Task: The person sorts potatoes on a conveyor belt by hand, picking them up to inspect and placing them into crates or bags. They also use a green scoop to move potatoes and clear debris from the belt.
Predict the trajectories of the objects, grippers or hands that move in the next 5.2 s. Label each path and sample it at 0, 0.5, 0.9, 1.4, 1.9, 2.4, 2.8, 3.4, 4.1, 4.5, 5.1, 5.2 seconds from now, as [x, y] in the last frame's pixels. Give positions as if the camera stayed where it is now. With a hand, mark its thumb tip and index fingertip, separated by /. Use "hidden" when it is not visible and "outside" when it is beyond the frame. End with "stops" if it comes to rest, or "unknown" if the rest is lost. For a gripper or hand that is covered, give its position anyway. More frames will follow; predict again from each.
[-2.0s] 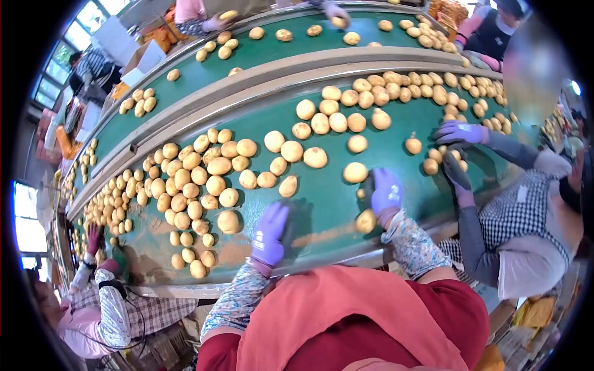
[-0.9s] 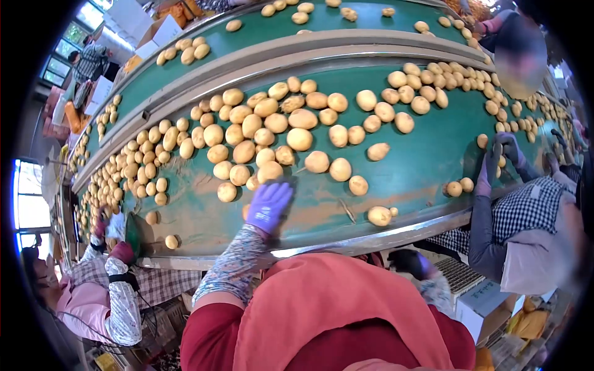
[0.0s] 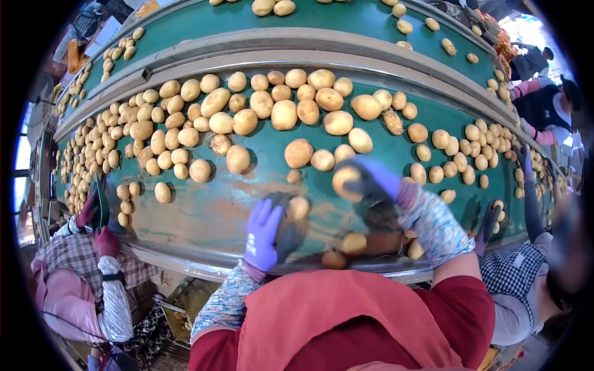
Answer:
large yellow potato: [284, 114] [274, 116] [266, 26] hidden hidden hidden hidden hidden hidden hidden hidden hidden
long yellow potato: [214, 102] [214, 102] [214, 102] [200, 102] hidden hidden hidden hidden hidden hidden hidden hidden
large round potato: hidden hidden hidden hidden hidden hidden [113, 157] [113, 157] [95, 116] hidden hidden hidden
left hand: [290, 228]/[286, 207] [290, 263]/[305, 247] [249, 243]/[260, 229] [161, 190]/[161, 174] [116, 197]/[111, 186] [142, 200]/[144, 186] [112, 183]/[115, 171] [108, 203]/[105, 189] [77, 187]/[73, 178] [89, 197]/[87, 187] [81, 189]/[79, 181] [75, 187]/[73, 179]
right hand: [350, 177]/[342, 160] [282, 121]/[277, 98] [247, 73]/[248, 62] [194, 114]/[200, 108] [142, 147]/[141, 134] [132, 124]/[135, 118] [147, 118]/[143, 104] [157, 132]/[164, 112] [94, 127]/[101, 124] [97, 174]/[96, 166] [87, 150]/[88, 138] [85, 147]/[87, 135]

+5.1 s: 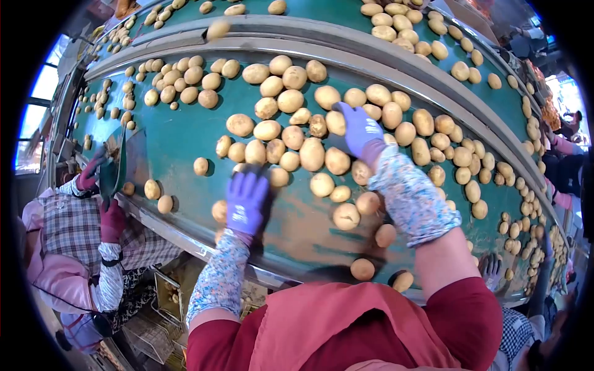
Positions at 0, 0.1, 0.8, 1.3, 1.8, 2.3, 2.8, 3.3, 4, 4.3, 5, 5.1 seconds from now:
round tan potato: hidden hidden hidden [204, 101] [204, 101] [204, 101] [204, 101] [190, 35] hidden hidden hidden hidden
left hand: [264, 197]/[266, 178] [229, 181]/[226, 162] [240, 201]/[239, 178] [190, 178]/[185, 158] [168, 195]/[170, 178] [124, 177]/[120, 161] [139, 182]/[140, 164] [126, 174]/[129, 161] [101, 157]/[102, 144] [103, 181]/[104, 170] [90, 186]/[89, 178] [87, 183]/[87, 173]
right hand: [337, 132]/[339, 107] [344, 125]/[344, 102] [296, 72]/[304, 59] [283, 42]/[283, 38] [261, 84]/[275, 63] [276, 82]/[287, 68] [183, 53]/[191, 33] [173, 51]/[184, 47] [198, 79]/[213, 65] [115, 145]/[117, 132] [116, 173]/[125, 163] [113, 182]/[119, 173]

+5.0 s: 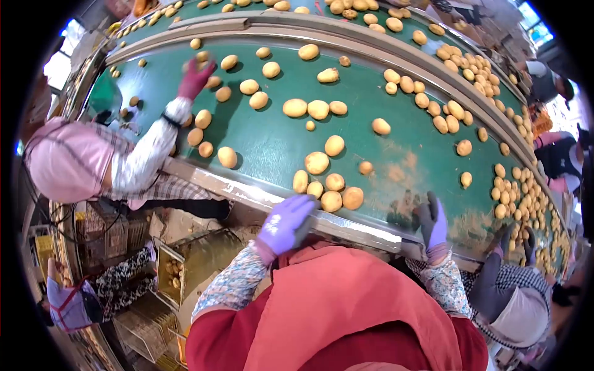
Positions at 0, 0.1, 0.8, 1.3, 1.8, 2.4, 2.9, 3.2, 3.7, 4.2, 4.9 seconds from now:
small brown potato: [344, 61] [344, 61] [344, 61] [344, 61] [336, 90] [327, 123] hidden hidden hidden hidden hidden
left hand: [311, 220]/[317, 204] [297, 211]/[299, 193] [260, 151]/[261, 133] [260, 144]/[265, 134] [188, 140]/[189, 128] [136, 152]/[130, 149] [176, 193]/[179, 183] [163, 170]/[162, 155] [154, 154]/[157, 140] [130, 151]/[129, 140] [123, 136]/[116, 130]
right hand: [414, 207]/[419, 195] [385, 217]/[391, 204] [286, 165]/[297, 159] [340, 72]/[340, 59] [374, 81]/[378, 77] [325, 125]/[336, 114] [180, 171]/[183, 168] [234, 227]/[229, 224] [191, 221]/[195, 220] [182, 137]/[185, 131] [159, 150]/[160, 140]

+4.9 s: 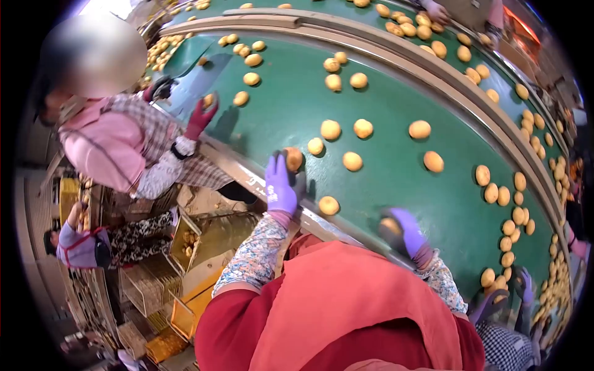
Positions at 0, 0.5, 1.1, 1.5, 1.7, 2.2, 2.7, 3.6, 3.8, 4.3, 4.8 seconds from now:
blemished brown potato: [292, 159] [322, 148] [268, 171] [239, 184] [241, 220] [197, 329] hidden hidden hidden hidden hidden
left hand: [303, 174]/[285, 152] [323, 166]/[319, 116] [333, 190]/[337, 169] [234, 183]/[239, 180] [231, 221]/[232, 217] [193, 319]/[196, 319] [185, 198]/[186, 200] [128, 89]/[131, 84] [125, 81]/[127, 77] [128, 67]/[130, 63] [121, 64]/[123, 59]
right hand: [384, 230]/[387, 213] [354, 180]/[348, 160] [322, 179]/[306, 183] [281, 192]/[281, 186] [266, 199]/[259, 188] [256, 197]/[244, 180] [263, 178]/[263, 171] [185, 83]/[177, 41] [183, 99]/[181, 56] [130, 102]/[124, 76] [127, 79]/[124, 60]

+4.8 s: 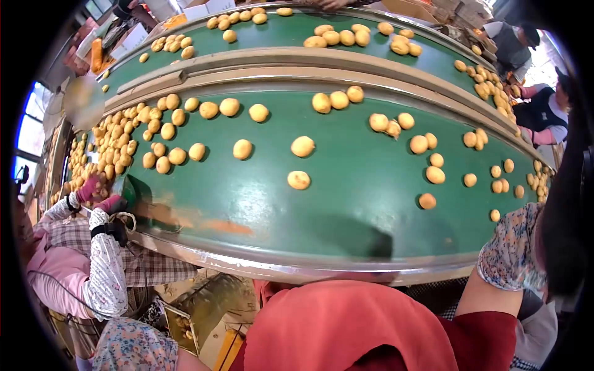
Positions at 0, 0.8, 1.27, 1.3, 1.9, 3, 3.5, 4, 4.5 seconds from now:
large tan potato: hidden hidden hidden hidden hidden hidden [109, 159] [109, 159] [109, 140]
left hand: [88, 116]/[88, 107] [212, 198]/[209, 176] [159, 146]/[152, 142] [164, 145]/[157, 141] [173, 176]/[170, 157] [129, 141]/[128, 135] [123, 174]/[120, 162] [120, 199]/[121, 190] [98, 190]/[99, 185]
right hand: [526, 160]/[536, 87] [300, 154]/[300, 136] [214, 213]/[208, 199] [211, 207]/[207, 193] [185, 200]/[185, 184] [135, 146]/[144, 143] [154, 99]/[157, 89] [126, 115]/[130, 107] [114, 139]/[120, 129]

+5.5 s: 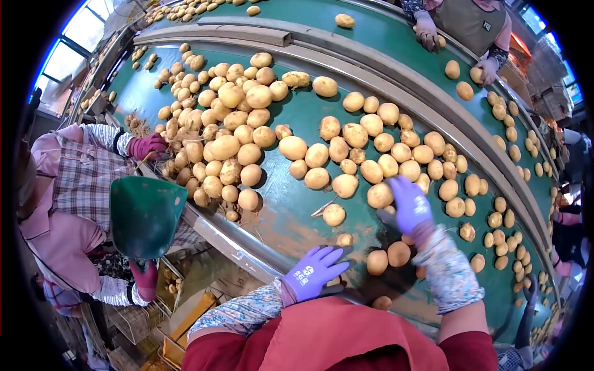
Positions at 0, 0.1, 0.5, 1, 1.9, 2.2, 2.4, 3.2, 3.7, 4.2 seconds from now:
round yellow potato: [380, 196] [367, 203] [416, 62] hidden hidden hidden hidden hidden hidden hidden
oval tan potato: [293, 147] [293, 147] [293, 147] [362, 54] hidden hidden hidden hidden hidden hidden
large round potato: hidden hidden hidden hidden hidden hidden hidden [181, 90] [181, 87] [192, 6]
large yellow potato: hidden hidden hidden hidden hidden hidden hidden [191, 88] [191, 88] [184, 98]
left hand: [340, 286]/[352, 262] [334, 287]/[349, 266] [295, 261]/[311, 248] [241, 207]/[252, 199] [183, 128]/[189, 116] [200, 160]/[202, 142] [196, 160]/[202, 144] [147, 105]/[145, 93] [150, 134]/[157, 125] [131, 106]/[132, 97]
right hand: [394, 200]/[390, 180] [376, 208]/[371, 186] [368, 115]/[373, 108] [356, 78]/[356, 81] [292, 91]/[286, 75] [299, 55]/[306, 52] [241, 112]/[247, 95] [196, 92]/[201, 79] [183, 92]/[186, 82] [167, 90]/[165, 83]

